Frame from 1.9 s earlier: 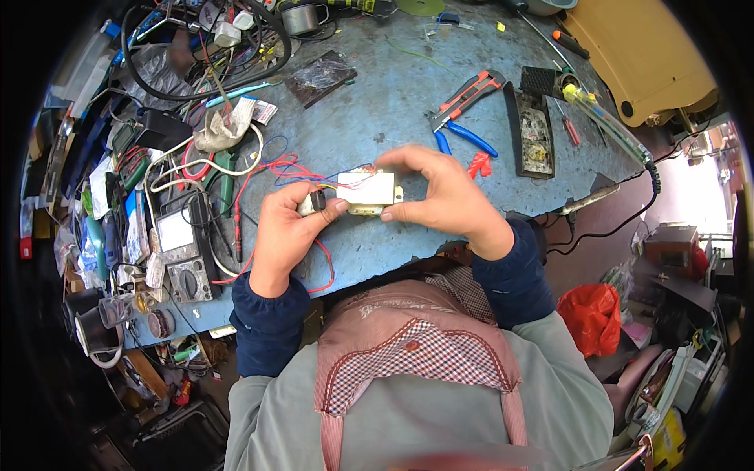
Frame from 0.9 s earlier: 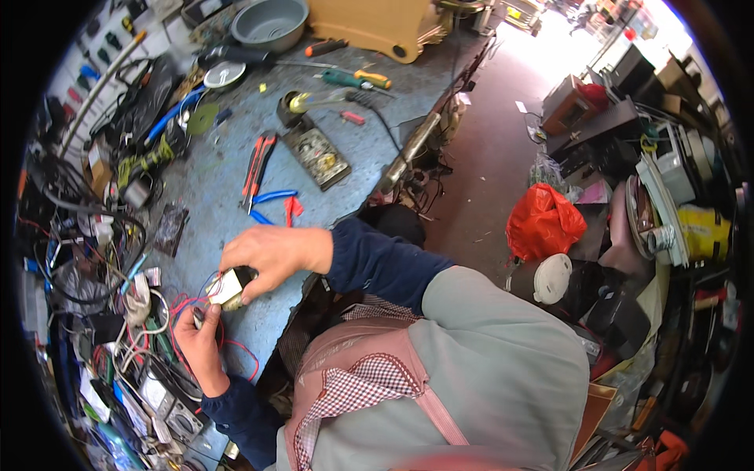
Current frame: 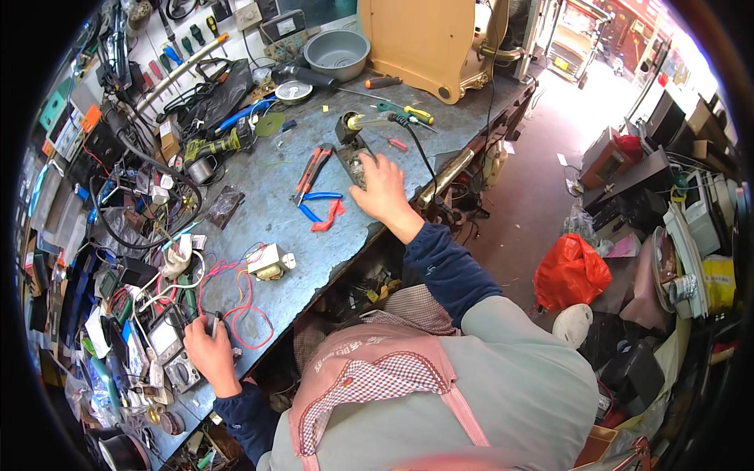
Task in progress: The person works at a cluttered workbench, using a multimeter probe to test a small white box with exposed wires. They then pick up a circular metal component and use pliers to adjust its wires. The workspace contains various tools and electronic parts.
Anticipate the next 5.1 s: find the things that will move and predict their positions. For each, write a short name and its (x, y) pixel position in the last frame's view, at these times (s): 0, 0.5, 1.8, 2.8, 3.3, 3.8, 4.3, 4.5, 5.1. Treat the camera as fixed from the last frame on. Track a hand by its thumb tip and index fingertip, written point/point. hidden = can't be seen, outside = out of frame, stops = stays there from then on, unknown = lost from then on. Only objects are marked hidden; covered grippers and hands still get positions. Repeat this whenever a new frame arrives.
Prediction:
black soldering iron stand with tray: (357, 165) (377, 175) (344, 185) (344, 185) (344, 185) (344, 185) (347, 199) (349, 233) (349, 246)
soldering iron with black cord: (375, 119) (401, 130) (336, 142) (362, 138) (345, 107) (331, 123) (372, 130) (389, 167) (368, 153)
left hand: (215, 326)/(204, 321) outside (312, 278)/(311, 272) (347, 284)/(344, 276) (418, 290)/(404, 244) (329, 276)/(324, 271) (335, 293)/(325, 281) (351, 286)/(325, 264) (387, 274)/(338, 262)
right hand: (353, 191)/(364, 154) (382, 197)/(388, 163) (335, 227)/(340, 197) (444, 267)/(445, 238) (467, 233)/(463, 234) (376, 257)/(365, 236) (351, 221)/(363, 181) (353, 255)/(370, 212) (374, 243)/(365, 242)

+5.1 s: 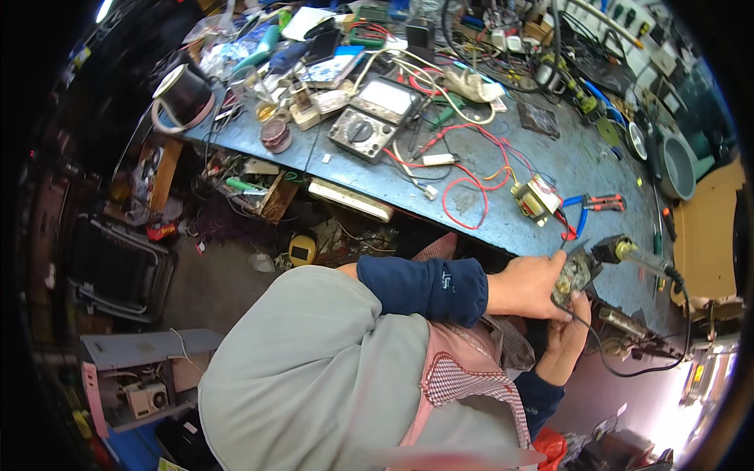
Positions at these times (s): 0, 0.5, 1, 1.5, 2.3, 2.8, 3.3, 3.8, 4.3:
black soldering iron stand with tray: (576, 274) (591, 261) (358, 104) (199, 166) (233, 138) (203, 180) (246, 187) (472, 232) (674, 236)
soldering iron with black cord: (647, 260) (625, 155) (372, 105) (114, 171) (183, 128) (141, 179) (158, 107) (591, 55) (686, 156)
left hand: (562, 319)/(553, 265) (571, 293)/(573, 246) (268, 212)/(320, 92) (203, 190)/(194, 183) (245, 155)/(232, 149) (206, 196)/(197, 188) (215, 226)/(220, 176) (407, 240)/(461, 192) (661, 240)/(656, 220)
right hand: (575, 291)/(570, 280) (591, 279)/(586, 271) (540, 241)/(542, 251) (577, 226)/(575, 238) (589, 235)/(586, 246) (578, 237)/(577, 245) (572, 240)/(573, 248) (578, 239)/(577, 246) (607, 250)/(604, 259)

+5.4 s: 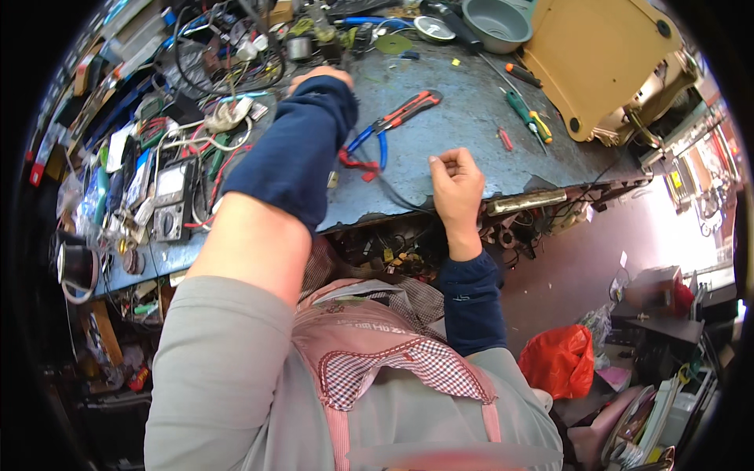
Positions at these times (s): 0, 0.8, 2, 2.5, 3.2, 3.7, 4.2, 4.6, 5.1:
black soldering iron stand with tray: (331, 53) (321, 70) (319, 90) stops
soldering iron with black cord: (318, 20) (286, 37) hidden hidden hidden (304, 33) stops
red and black utility knife: (409, 110) (409, 110) (436, 120) (446, 204) (227, 172) (200, 177) stops
green-handled screwdriver: (520, 108) (520, 108) (520, 108) (520, 108) (520, 108) (520, 108) (515, 109) (429, 92) (446, 94)
yellow and green screwdriver: (541, 127) (541, 127) (541, 127) (541, 127) (541, 127) (541, 127) (527, 122) (408, 128) (401, 122)
left hand: (337, 97)/(333, 92) (331, 101)/(311, 94) (274, 214)/(266, 225) (282, 217)/(273, 229) (233, 213)/(235, 208) (256, 226)/(254, 225) (321, 221)/(319, 222) (317, 229)/(316, 226) (315, 240)/(311, 233)
right hand: (431, 158)/(438, 164) (428, 159)/(435, 165) (453, 134)/(450, 118) (449, 196)/(440, 200) (278, 253)/(267, 229) (420, 208)/(419, 202) (510, 129)/(530, 117) (422, 145)/(433, 110) (529, 80)/(534, 79)

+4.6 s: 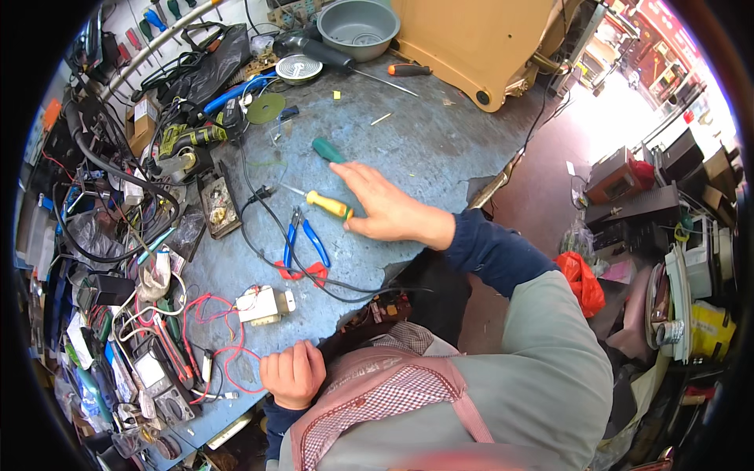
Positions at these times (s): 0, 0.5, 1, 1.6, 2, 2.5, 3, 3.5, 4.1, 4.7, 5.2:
green-handled screwdriver: (331, 154) (327, 187) stops
orange and black screwdriver: (409, 69) (402, 66) (323, 173) stops
wooden-handled wire brush: hidden hidden (400, 59) (401, 61) (398, 55) (394, 57) (390, 59) (354, 87) (262, 170) stops
long thin metal rod: (385, 82) (385, 82) (385, 82) (385, 82) (385, 82) (385, 82) (376, 72) (347, 84) (311, 83) (300, 117) hidden
round metal heating plate with white wires: (298, 68) (298, 68) (298, 68) (298, 68) (298, 68) (298, 68) (298, 68) (298, 68) (298, 68) (309, 75) (515, 95)
green abrasive disc: (266, 108) (266, 108) (266, 108) (266, 108) (266, 108) (266, 108) (266, 108) (266, 108) (266, 108) (271, 104) (307, 152)
left hand: (302, 343)/(299, 343) (306, 353)/(300, 351) (301, 358)/(293, 353) (306, 357)/(295, 352) (307, 356)/(297, 351) (306, 361)/(294, 356) (307, 357)/(293, 352) (305, 356)/(296, 350) (303, 354)/(296, 349) (301, 350)/(295, 347) (294, 327)/(292, 332)
right hand: (350, 208)/(342, 166) (417, 70)/(421, 64) (405, 57)/(412, 53) (400, 72)/(406, 60) (391, 56)/(404, 38) (369, 31)/(381, 18) (394, 74)/(399, 65) (361, 109)/(357, 95) (277, 123)/(276, 108) (324, 66)/(325, 77) (546, 113)/(527, 115)

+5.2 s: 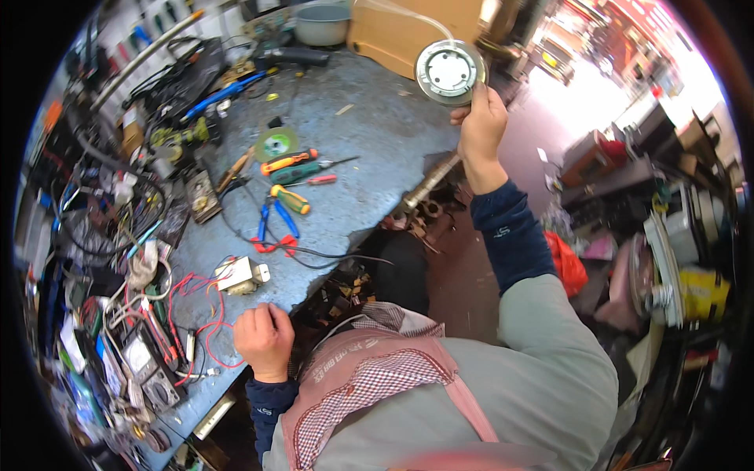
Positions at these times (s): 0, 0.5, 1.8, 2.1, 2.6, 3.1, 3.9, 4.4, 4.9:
round metal heating plate with white wires: (450, 72) (499, 256) (290, 282) (288, 269) (290, 264) (289, 261) stops
blue cutting pliers with red ribbon: (275, 215) (275, 215) (271, 209) (300, 171) (369, 254) (327, 314) (326, 308) stops
left hand: (268, 306)/(266, 310) (287, 321)/(287, 322) (296, 306)/(283, 283) (302, 304)/(282, 272) (298, 307)/(281, 275) (288, 305)/(277, 273) (288, 300)/(278, 269) (284, 303)/(275, 268) (281, 306)/(273, 267)
right hand: (480, 83)/(464, 88) (512, 269)/(501, 269) (290, 201)/(294, 194) (307, 165)/(313, 160) (387, 245)/(373, 257) (331, 314)/(322, 314) (333, 303)/(335, 308) (325, 308)/(332, 309) (323, 303)/(318, 300)

